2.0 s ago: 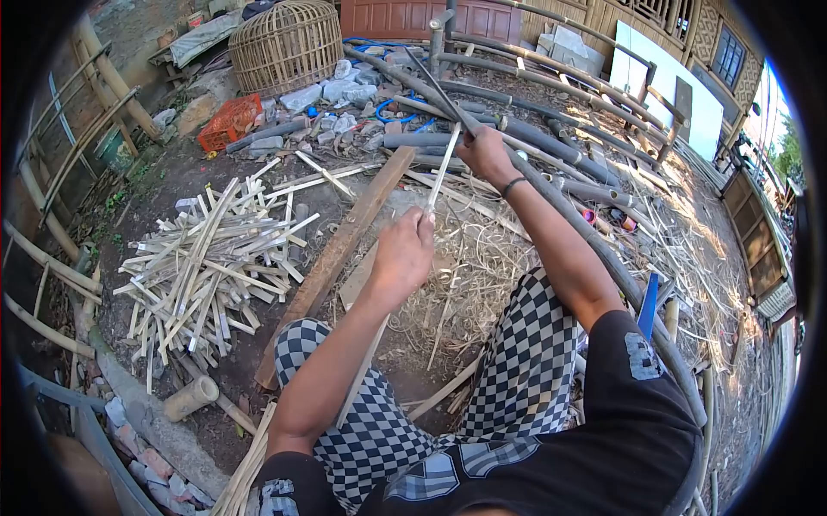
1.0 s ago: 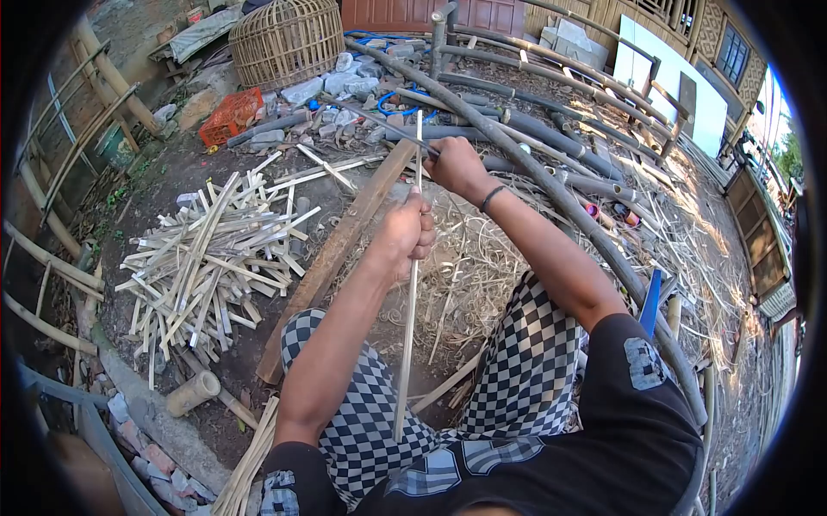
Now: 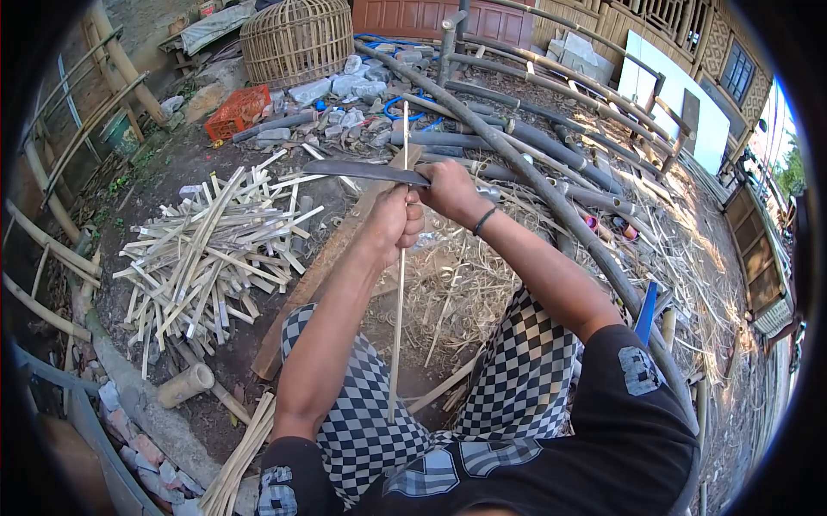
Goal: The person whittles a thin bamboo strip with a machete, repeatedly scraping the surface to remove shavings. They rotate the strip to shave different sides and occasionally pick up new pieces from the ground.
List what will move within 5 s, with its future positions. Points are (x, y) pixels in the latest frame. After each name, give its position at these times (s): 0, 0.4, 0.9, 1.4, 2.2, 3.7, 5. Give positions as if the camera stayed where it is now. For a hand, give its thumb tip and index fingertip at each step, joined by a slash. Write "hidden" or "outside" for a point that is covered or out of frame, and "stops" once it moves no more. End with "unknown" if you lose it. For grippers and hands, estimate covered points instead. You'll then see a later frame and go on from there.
machete: (385, 173) (381, 155) (393, 145) (397, 140) (420, 124) (399, 154) (433, 121)
left hand: (406, 176)/(410, 195) (399, 172)/(403, 192) (403, 173)/(413, 196) (411, 175)/(422, 200) (426, 185)/(431, 212) (413, 176)/(423, 197) (427, 188)/(431, 211)
right hand: (413, 184)/(414, 180) (410, 179)/(414, 177) (421, 171)/(423, 168) (428, 156)/(431, 154) (440, 142)/(444, 144) (423, 180)/(428, 177) (439, 146)/(444, 147)

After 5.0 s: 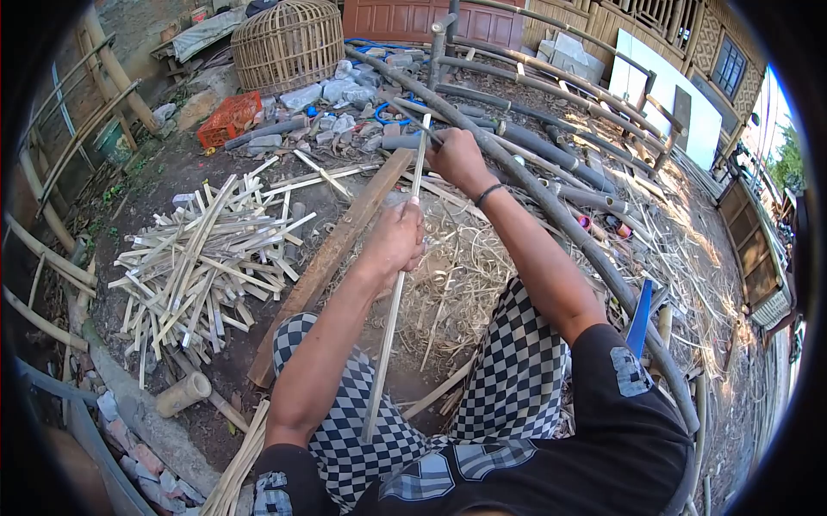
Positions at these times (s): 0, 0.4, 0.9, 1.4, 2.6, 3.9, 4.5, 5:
machete: (421, 126) (422, 119) (436, 118) (449, 109) (448, 136) (425, 170) (425, 170) (412, 185)
thin bamboo strip: (401, 275) (397, 265) (402, 267) (413, 270) (377, 194) (368, 210) stops
left hand: (415, 195)/(420, 218) (414, 192)/(415, 215) (421, 195)/(422, 219) (430, 201)/(446, 221) (376, 169)/(385, 170) (358, 182)/(354, 157) (346, 173)/(338, 149) (340, 158)/(336, 135)
right hand: (427, 151)/(432, 152) (432, 155)/(441, 156) (446, 151)/(452, 153) (459, 151)/(470, 157) (445, 139)/(429, 158) (419, 162)/(419, 172) (418, 165)/(420, 176) (414, 185)/(411, 183)

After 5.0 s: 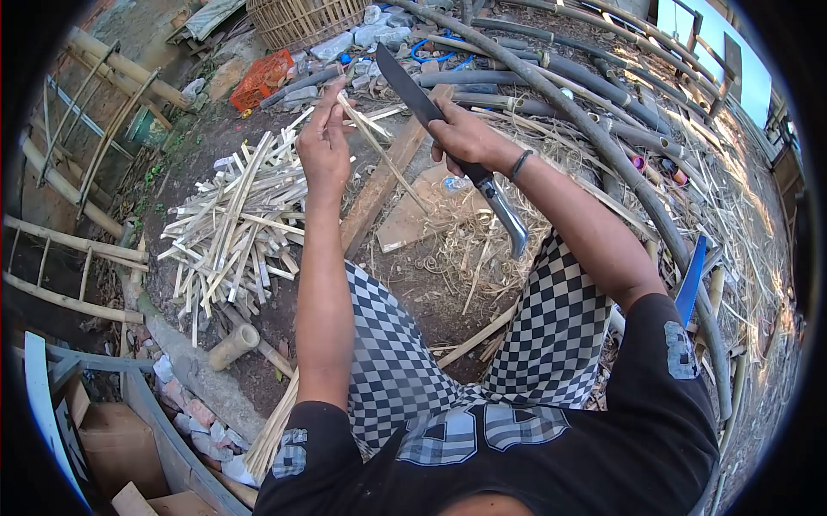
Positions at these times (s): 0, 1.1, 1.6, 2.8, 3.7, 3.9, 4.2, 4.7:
machete: (433, 120) (395, 136) (388, 132) (381, 165) (411, 195) (417, 196) (390, 176) (446, 188)
thin bamboo strip: (385, 155) (392, 166) (385, 168) (361, 176) (353, 184) (351, 183) (357, 183) (347, 192)
left hand: (347, 102)/(341, 80) (361, 115)/(355, 102) (354, 116)/(349, 103) (324, 124)/(318, 114) (322, 122)/(319, 115) (319, 119)/(321, 115) (322, 110)/(338, 115) (262, 131)/(268, 166)
right hand: (434, 120)/(433, 119) (392, 135)/(397, 124) (388, 148)/(393, 138) (382, 171)/(386, 159) (417, 204)/(422, 196) (424, 205)/(429, 196) (391, 184)/(398, 176) (439, 187)/(442, 188)

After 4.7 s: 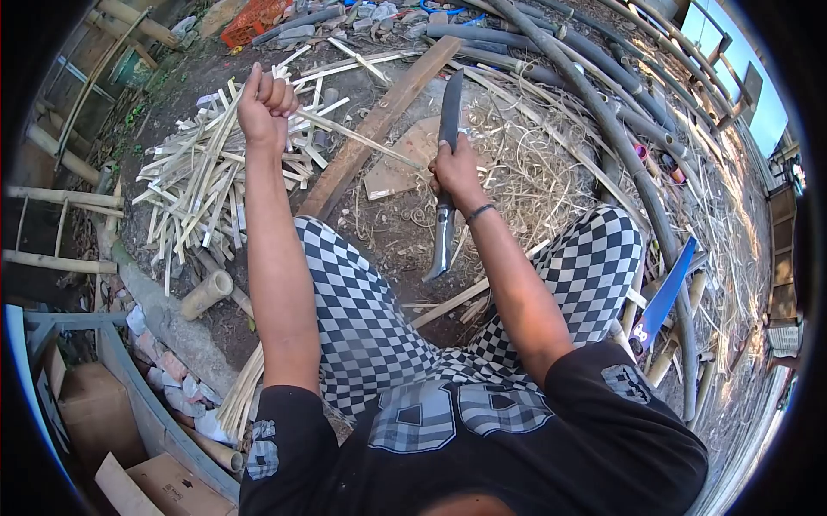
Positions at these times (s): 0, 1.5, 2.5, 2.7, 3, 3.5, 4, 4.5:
machete: (448, 139) (423, 147) (356, 152) (361, 156) (358, 159) (343, 155) (346, 151) (349, 151)
thin bamboo strip: (344, 132) (360, 118) (371, 155) (365, 161) (363, 163) (354, 168) stops
left hand: (256, 60)/(259, 98) (277, 49)/(296, 82) (278, 101)/(306, 144) (267, 120)/(302, 155) (271, 124)/(302, 158) (254, 137)/(284, 166) (271, 127)/(299, 159) (259, 129)/(288, 161)
right hand: (441, 138)/(444, 139) (420, 160)/(424, 155) (375, 191)/(381, 178) (372, 197)/(376, 181) (370, 192)/(375, 178) (368, 202)/(368, 183) (373, 200)/(370, 174) (379, 198)/(376, 175)

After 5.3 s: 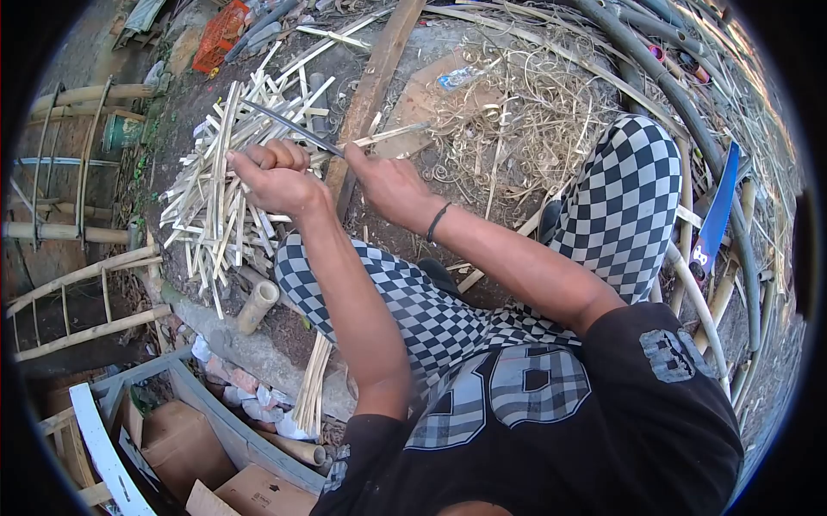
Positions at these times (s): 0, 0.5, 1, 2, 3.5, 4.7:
machete: (320, 141) (363, 130) (343, 136) (357, 133) (407, 156) (402, 161)
thin bamboo strip: (332, 154) (331, 157) (330, 153) (326, 157) (293, 175) (295, 172)
left hand: (226, 153)/(265, 172) (224, 157)/(264, 175) (223, 155)/(261, 175) (220, 160)/(258, 178) (182, 198)/(229, 200) (197, 174)/(236, 182)
right hand: (377, 171)/(366, 152) (401, 161)/(394, 145) (392, 164)/(383, 147) (399, 160)/(391, 145) (435, 198)/(450, 188) (418, 194)/(434, 186)

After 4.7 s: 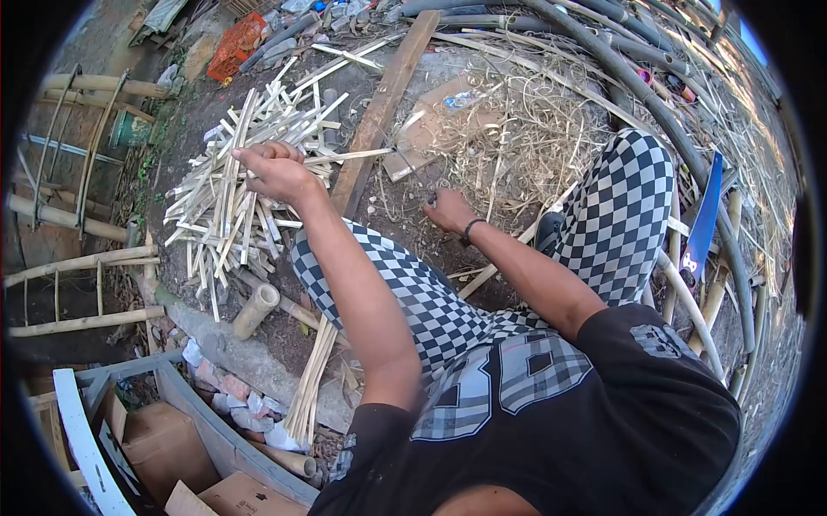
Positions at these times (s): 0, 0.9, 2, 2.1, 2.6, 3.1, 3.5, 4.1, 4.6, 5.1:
machete: (411, 170) (394, 171) (421, 174) (433, 181) (385, 161) (342, 148) (348, 148) (385, 166) (413, 166) (423, 169)
thin bamboo strip: (323, 159) (328, 157) (328, 157) (334, 155) (335, 154) (350, 150) (344, 151) (340, 154) stops
left hand: (231, 148)/(268, 162) (232, 146)/(268, 162) (232, 146)/(268, 162) (232, 145)/(268, 160) (230, 141)/(271, 157) (262, 116)/(296, 149) (242, 132)/(284, 153) (242, 139)/(283, 156) stops
right hand: (425, 201)/(439, 196) (412, 200)/(422, 192) (435, 205)/(445, 199) (444, 206)/(457, 202) (402, 197)/(414, 191) (388, 193)/(391, 183) (390, 190)/(396, 184) (413, 196)/(415, 189) (426, 197)/(431, 194) (438, 199)/(447, 197)

